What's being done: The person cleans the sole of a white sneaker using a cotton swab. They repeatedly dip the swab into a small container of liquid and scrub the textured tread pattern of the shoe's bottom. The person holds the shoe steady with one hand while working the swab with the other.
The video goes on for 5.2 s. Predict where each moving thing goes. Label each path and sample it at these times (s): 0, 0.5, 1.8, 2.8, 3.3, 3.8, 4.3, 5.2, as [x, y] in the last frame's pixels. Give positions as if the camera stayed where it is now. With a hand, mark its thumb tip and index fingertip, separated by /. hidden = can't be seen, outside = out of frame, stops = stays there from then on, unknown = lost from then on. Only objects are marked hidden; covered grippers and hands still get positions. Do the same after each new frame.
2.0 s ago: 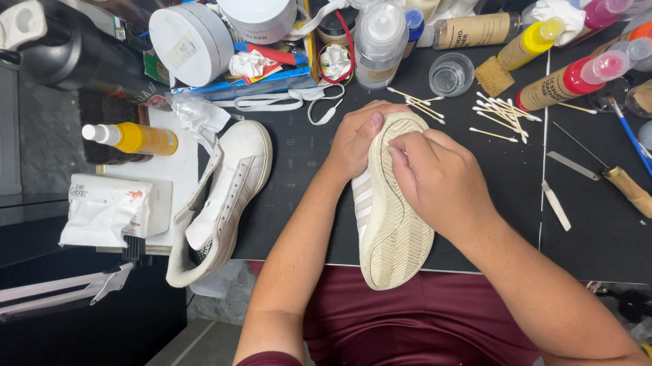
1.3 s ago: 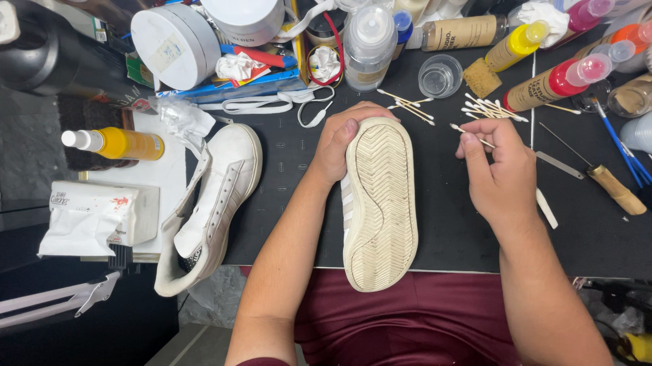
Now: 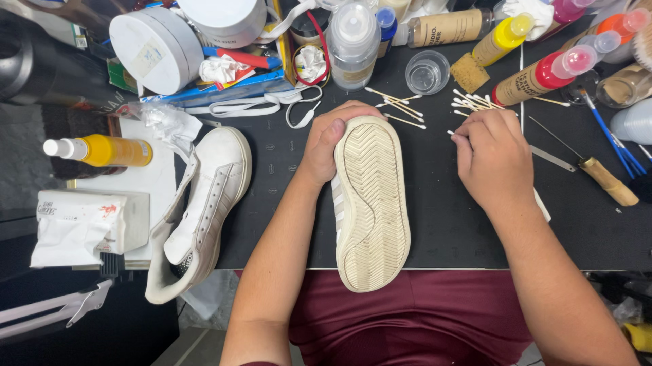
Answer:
wooden cotton swab: [461, 136] [449, 145] [447, 78] [409, 167] [408, 170] [396, 164] [407, 169] [415, 171]
left hand: [339, 120]/[381, 119] [339, 119]/[379, 117] [339, 122]/[381, 120] [330, 125]/[376, 121] [338, 136]/[378, 124] [345, 137]/[378, 122] stops
right hand: [457, 139]/[461, 135] [438, 142]/[443, 138] [426, 73]/[441, 68] [412, 171]/[414, 159] [396, 170]/[405, 165] [387, 165]/[394, 160] [397, 169]/[405, 165] [404, 169]/[411, 168]

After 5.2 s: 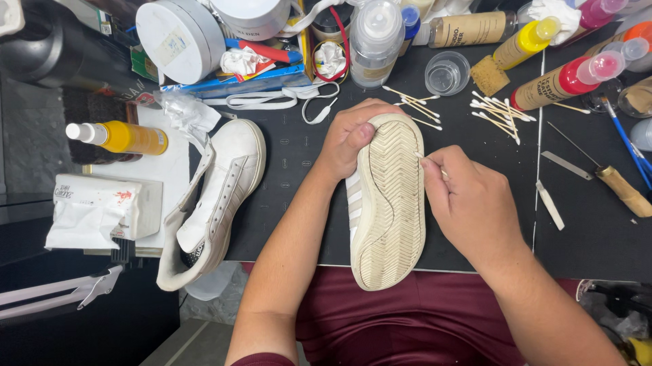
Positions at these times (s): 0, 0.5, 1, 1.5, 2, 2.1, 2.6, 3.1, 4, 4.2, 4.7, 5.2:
wooden cotton swab: [438, 168] [439, 159] [445, 167] [440, 164] [403, 147] [387, 152] [390, 151] [395, 157] [397, 156] [429, 161] [440, 169] [421, 159]
left hand: [370, 128]/[400, 115] [375, 128]/[403, 115] [369, 127]/[401, 115] [370, 126]/[402, 117] [370, 125]/[401, 119] [370, 123]/[401, 117] [373, 121]/[401, 116] [372, 112]/[400, 113] [370, 112]/[400, 118] [357, 115]/[399, 115] [365, 121]/[400, 114] [369, 122]/[400, 114]
right hand: [425, 166]/[432, 165] [420, 154]/[426, 152] [433, 163]/[436, 160] [426, 163]/[433, 157] [404, 145]/[405, 138] [390, 157]/[390, 148] [398, 158]/[392, 148] [384, 159]/[394, 153] [385, 155]/[392, 149] [416, 162]/[420, 156] [429, 171]/[433, 163] [409, 160]/[417, 156]

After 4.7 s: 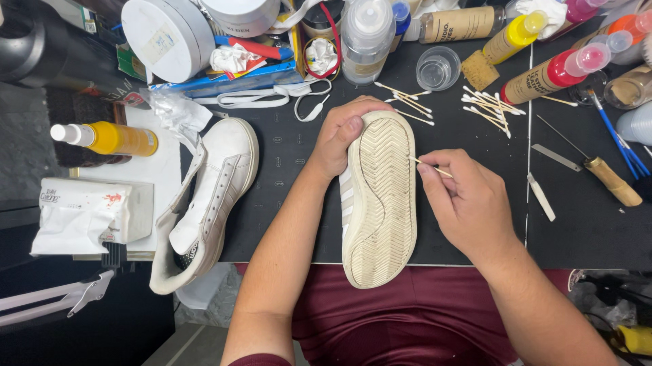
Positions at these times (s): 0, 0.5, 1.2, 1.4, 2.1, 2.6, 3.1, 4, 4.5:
wooden cotton swab: [433, 168] [414, 158] [420, 159] [418, 159] [403, 151] [386, 155] [381, 158] [406, 171] [432, 175]
right hand: [423, 169]/[427, 161] [403, 159]/[411, 155] [409, 160]/[415, 154] [407, 161]/[416, 154] [401, 160]/[399, 147] [392, 167]/[390, 157] [379, 163]/[383, 159] [394, 174]/[397, 173] [420, 173]/[422, 168]

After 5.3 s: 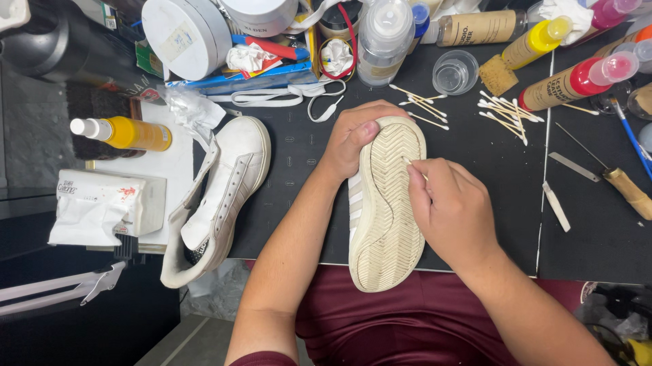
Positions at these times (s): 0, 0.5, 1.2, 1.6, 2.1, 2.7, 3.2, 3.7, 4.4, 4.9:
wooden cotton swab: [420, 171] [425, 172] [426, 113] stops
wooden cotton swab: hidden hidden hidden [505, 123] [493, 114] [495, 74] [467, 71] [461, 153] [439, 176] [431, 173]
right hand: [411, 172]/[418, 173] [417, 174]/[424, 173] [432, 123]/[447, 98] [505, 136]/[512, 128] [491, 118]/[497, 119] [496, 80]/[498, 65] [469, 73]/[473, 72] [464, 160]/[474, 153] [428, 177]/[429, 167] [421, 175]/[426, 170]

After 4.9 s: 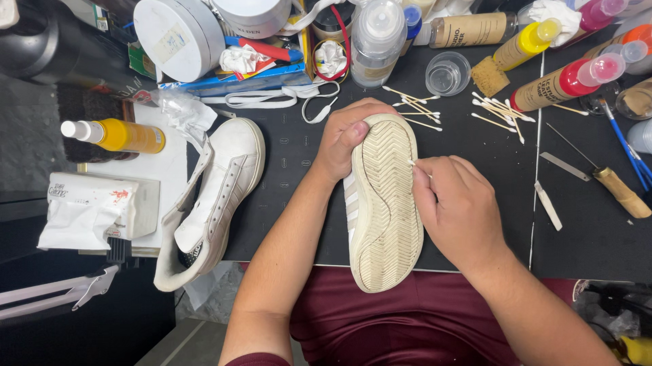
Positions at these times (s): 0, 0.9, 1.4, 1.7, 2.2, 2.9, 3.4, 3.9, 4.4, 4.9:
wooden cotton swab: [424, 172] [424, 171] [470, 81] [457, 73] [438, 165] [421, 172] [417, 170] [429, 173] [465, 76] [475, 73]
right hand: [414, 174]/[419, 169] [416, 174]/[422, 170] [466, 86]/[472, 84] [457, 76]/[460, 79] [429, 166]/[430, 159] [411, 174]/[417, 166] [406, 173]/[414, 169] [419, 174]/[424, 167] [462, 79]/[467, 82] [463, 75]/[468, 78]

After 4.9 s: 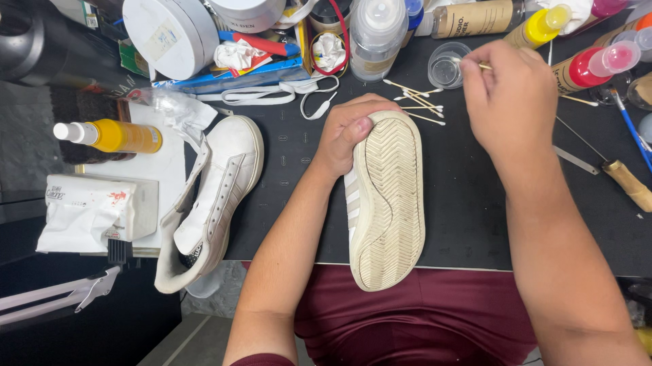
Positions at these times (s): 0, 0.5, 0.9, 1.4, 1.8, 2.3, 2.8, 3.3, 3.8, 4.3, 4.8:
wooden cotton swab: [480, 65] [436, 170] [432, 174] [427, 173] [428, 168] [431, 174] [432, 174] [430, 163] [397, 162] [393, 169] [396, 175]
right hand: [468, 67]/[473, 71] [424, 170]/[428, 161] [422, 174]/[430, 170] [416, 175]/[426, 171] [418, 168]/[424, 164] [422, 174]/[429, 171] [423, 174]/[429, 171] [421, 169]/[426, 161] [400, 173]/[405, 164] [398, 180]/[401, 173] [388, 177]/[395, 175]

